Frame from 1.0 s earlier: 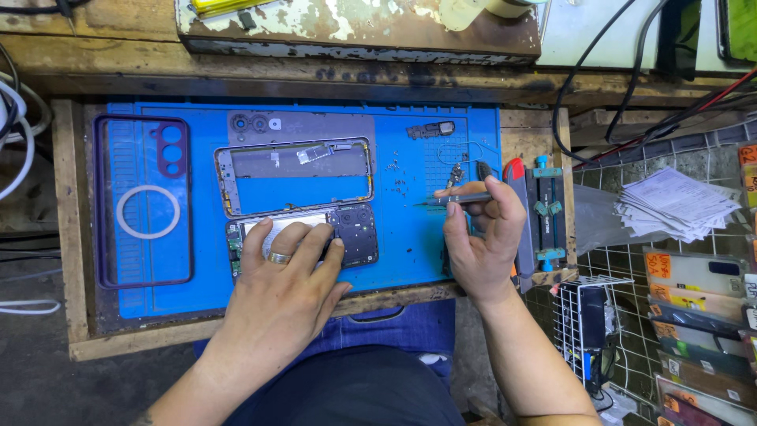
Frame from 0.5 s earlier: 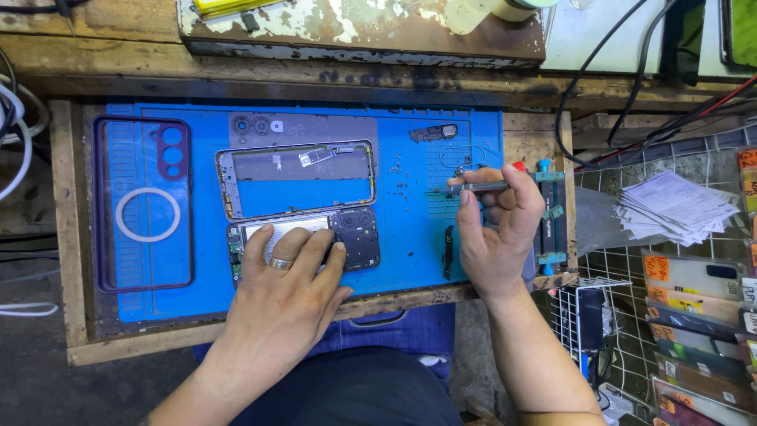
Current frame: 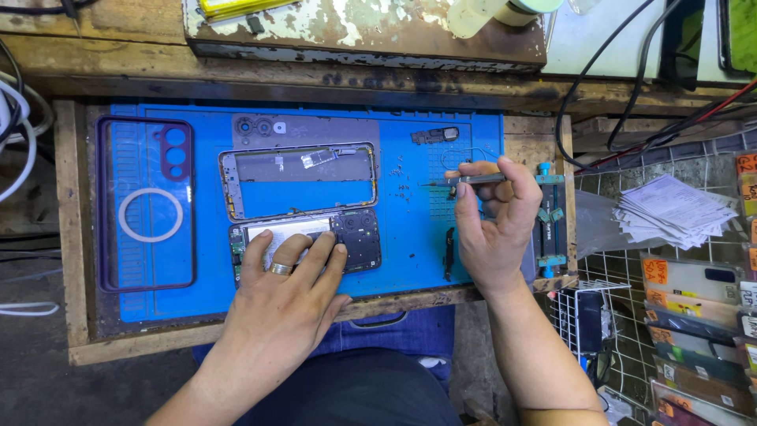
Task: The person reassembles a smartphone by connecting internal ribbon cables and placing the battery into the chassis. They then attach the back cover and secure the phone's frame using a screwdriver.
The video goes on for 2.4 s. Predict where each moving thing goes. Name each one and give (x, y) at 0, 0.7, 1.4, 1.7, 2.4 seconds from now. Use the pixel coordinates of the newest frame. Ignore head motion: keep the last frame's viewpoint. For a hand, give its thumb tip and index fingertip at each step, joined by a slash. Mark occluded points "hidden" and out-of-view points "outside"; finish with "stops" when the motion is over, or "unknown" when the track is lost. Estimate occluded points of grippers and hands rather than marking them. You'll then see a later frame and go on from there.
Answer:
small precision screwdriver: (471, 180) (467, 177) (478, 179) (533, 180) hidden
left hand: (343, 300)/(339, 248) (338, 320)/(324, 253) (339, 325)/(323, 258) (335, 327)/(322, 261) (293, 317)/(276, 265)
right hand: (460, 187)/(499, 161) (457, 184)/(497, 158) (466, 183)/(507, 163) (521, 175)/(553, 149) (452, 255)/(460, 238)

